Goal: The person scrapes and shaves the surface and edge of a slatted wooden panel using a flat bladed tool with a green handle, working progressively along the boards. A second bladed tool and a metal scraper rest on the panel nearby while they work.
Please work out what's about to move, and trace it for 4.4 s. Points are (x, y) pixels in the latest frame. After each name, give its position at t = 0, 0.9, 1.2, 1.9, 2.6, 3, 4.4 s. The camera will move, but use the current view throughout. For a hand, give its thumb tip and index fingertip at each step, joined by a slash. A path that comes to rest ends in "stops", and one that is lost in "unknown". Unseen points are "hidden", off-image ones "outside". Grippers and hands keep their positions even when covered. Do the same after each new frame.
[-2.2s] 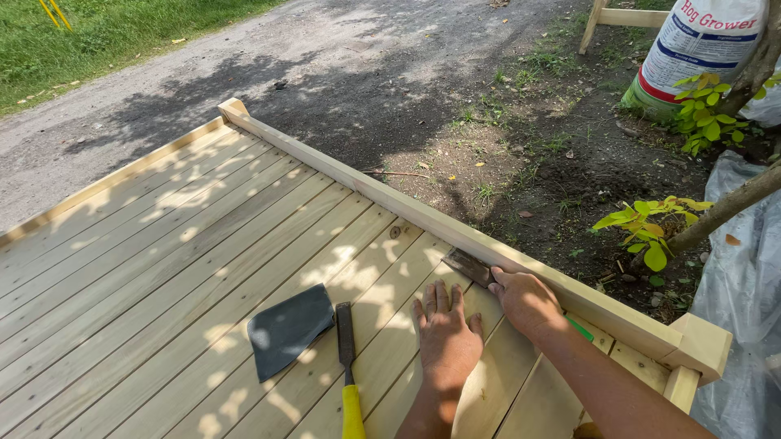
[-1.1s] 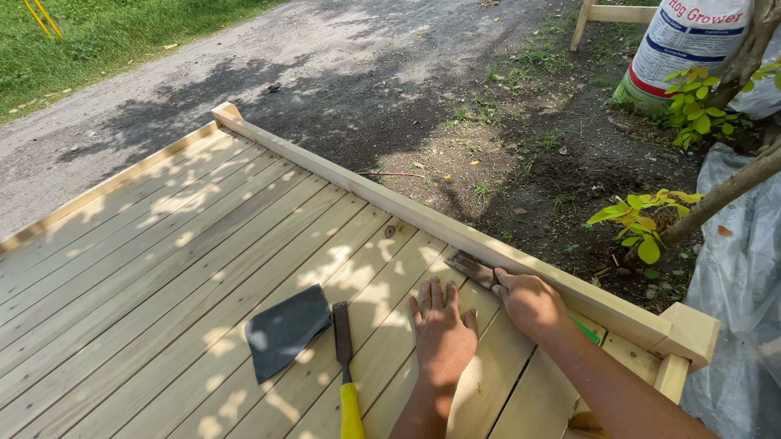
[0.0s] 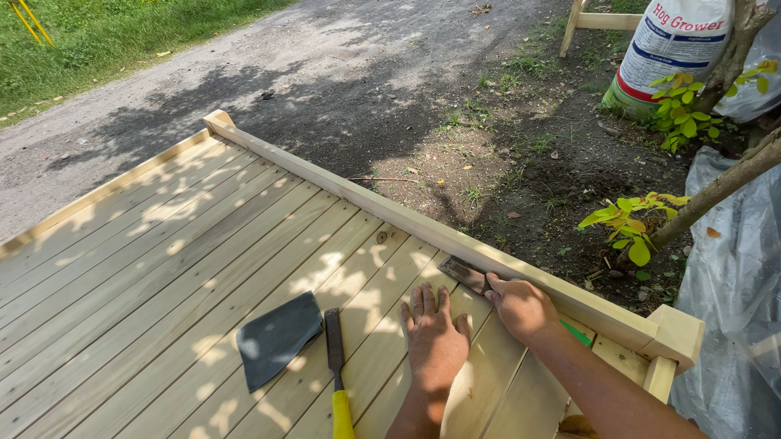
green-handled chisel: (509, 299) (501, 290) (500, 290) (479, 300) (516, 298) (531, 317) (509, 301)
left hand: (463, 317)/(439, 289) (467, 319)/(442, 290) (466, 321)/(440, 291) (455, 279)/(435, 254) (458, 298)/(463, 289) (433, 302)/(420, 281) (431, 301)/(418, 276)
right hand: (489, 291)/(490, 270) (483, 287)/(484, 270) (482, 287)/(484, 272) (475, 301)/(477, 282) (505, 296)/(508, 274) (511, 311)/(515, 296) (491, 297)/(492, 281)

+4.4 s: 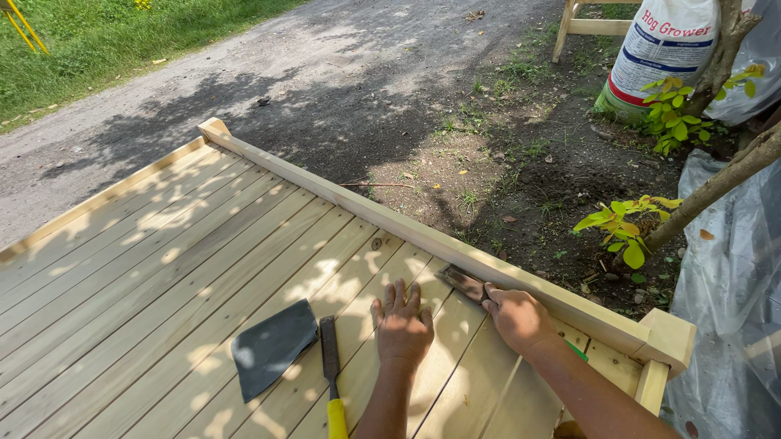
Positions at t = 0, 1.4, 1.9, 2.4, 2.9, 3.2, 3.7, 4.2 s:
green-handled chisel: (505, 306) (487, 297) (484, 296) (480, 297) (483, 297) (480, 301) stops
right hand: (487, 302)/(487, 286) (471, 292)/(474, 274) (472, 291)/(474, 275) (467, 291)/(470, 277) (483, 314)/(486, 278) (494, 328)/(495, 295) (486, 317)/(482, 291) (491, 315)/(486, 290)

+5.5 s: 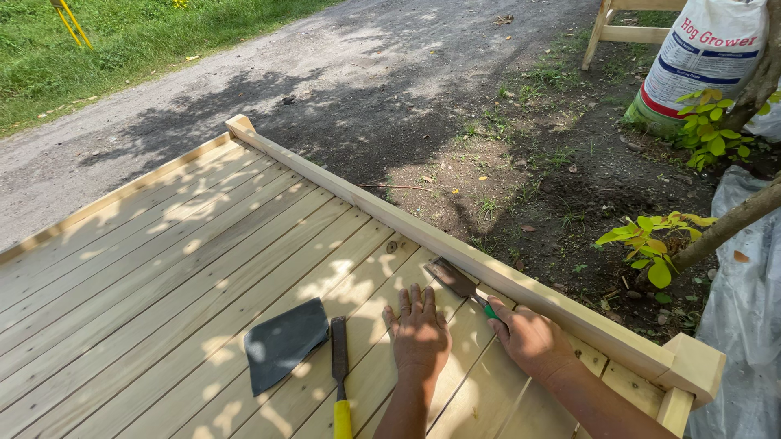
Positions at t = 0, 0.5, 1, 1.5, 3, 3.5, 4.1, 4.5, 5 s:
green-handled chisel: (483, 304) (487, 302) (485, 299) (477, 294) (476, 295) (478, 293) (470, 300) (440, 306) (416, 305)
left hand: (439, 312)/(427, 287) (439, 313)/(427, 288) (440, 312)/(427, 288) (440, 313)/(427, 288) (440, 306)/(407, 278) (439, 307)/(400, 282) (432, 307)/(401, 282) (419, 306)/(402, 289) (409, 333)/(402, 326)
right hand: (494, 323)/(493, 297) (496, 320)/(493, 295) (492, 314)/(489, 292) (485, 308)/(484, 286) (493, 319)/(488, 290) (493, 315)/(487, 286) (480, 324)/(479, 294) (439, 329)/(451, 305) (407, 318)/(425, 289)

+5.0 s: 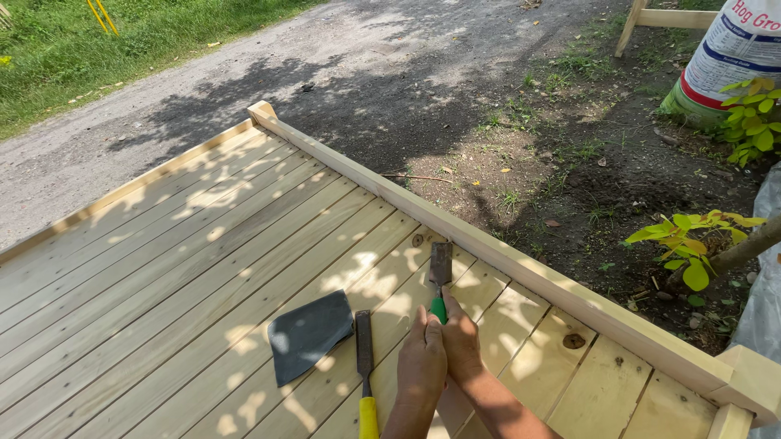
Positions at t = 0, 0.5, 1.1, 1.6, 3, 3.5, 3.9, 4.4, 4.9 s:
green-handled chisel: (438, 300) (430, 301) (418, 294) (415, 293) (418, 286) (396, 299) (416, 293) (431, 298) (441, 310)
left hand: (431, 328)/(423, 320) (415, 316)/(411, 318) (414, 328)/(405, 295) (405, 327)/(400, 294) (402, 326)/(403, 290) (386, 339)/(381, 303) (412, 331)/(403, 298) (428, 337)/(419, 302) (437, 352)/(430, 318)
right hand: (429, 313)/(447, 284) (416, 309)/(446, 288) (425, 297)/(425, 270) (428, 289)/(427, 267) (436, 274)/(432, 253) (453, 293)/(443, 274) (428, 292)/(421, 264) (428, 295)/(429, 287) (441, 310)/(441, 302)

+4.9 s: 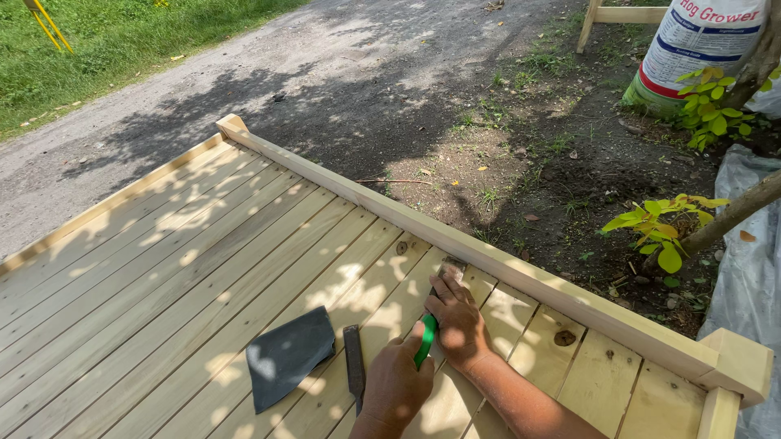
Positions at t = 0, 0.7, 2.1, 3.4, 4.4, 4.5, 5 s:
green-handled chisel: (431, 316) (428, 320) (431, 316) (435, 312) (462, 331) (461, 330) (533, 358)
left hand: (429, 359)/(420, 325) (416, 361)/(408, 329) (423, 353)/(416, 336) (434, 355)/(424, 318) (463, 379)/(448, 333) (460, 379)/(443, 335) (475, 324)/(457, 295)
right hand: (431, 315)/(429, 307) (434, 320)/(431, 308) (436, 314)/(431, 302) (433, 311)/(430, 299) (465, 325)/(459, 312) (466, 333)/(459, 314) (519, 356)/(526, 330)

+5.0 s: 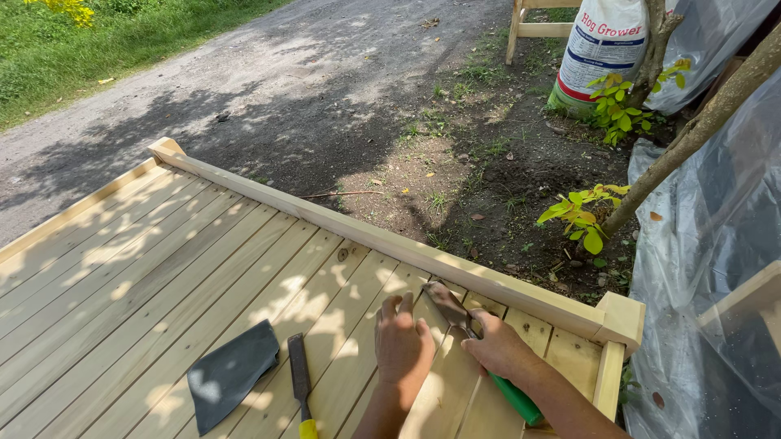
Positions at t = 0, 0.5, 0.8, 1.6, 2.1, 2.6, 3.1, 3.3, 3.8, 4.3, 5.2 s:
green-handled chisel: (480, 346) (511, 335) (523, 343) (519, 331) (519, 331) (518, 327) (514, 325) (509, 323) (497, 319) (472, 308) (428, 292)
left hand: (423, 321)/(405, 295) (453, 330)/(453, 313) (445, 322)/(424, 294) (447, 322)/(423, 294) (448, 323)/(416, 296) (449, 323)/(417, 296) (443, 324)/(413, 297) (435, 324)/(413, 296) (431, 321)/(414, 297) (430, 319)/(414, 296) (384, 316)/(351, 294)
right hand: (466, 346)/(473, 321) (488, 333)/(497, 319) (491, 333)/(504, 316) (485, 325)/(489, 301) (483, 318)/(486, 301) (484, 320)/(488, 302) (479, 319)/(482, 296) (477, 317)/(478, 295) (465, 314)/(469, 290) (448, 305)/(450, 284) (405, 282)/(405, 267)

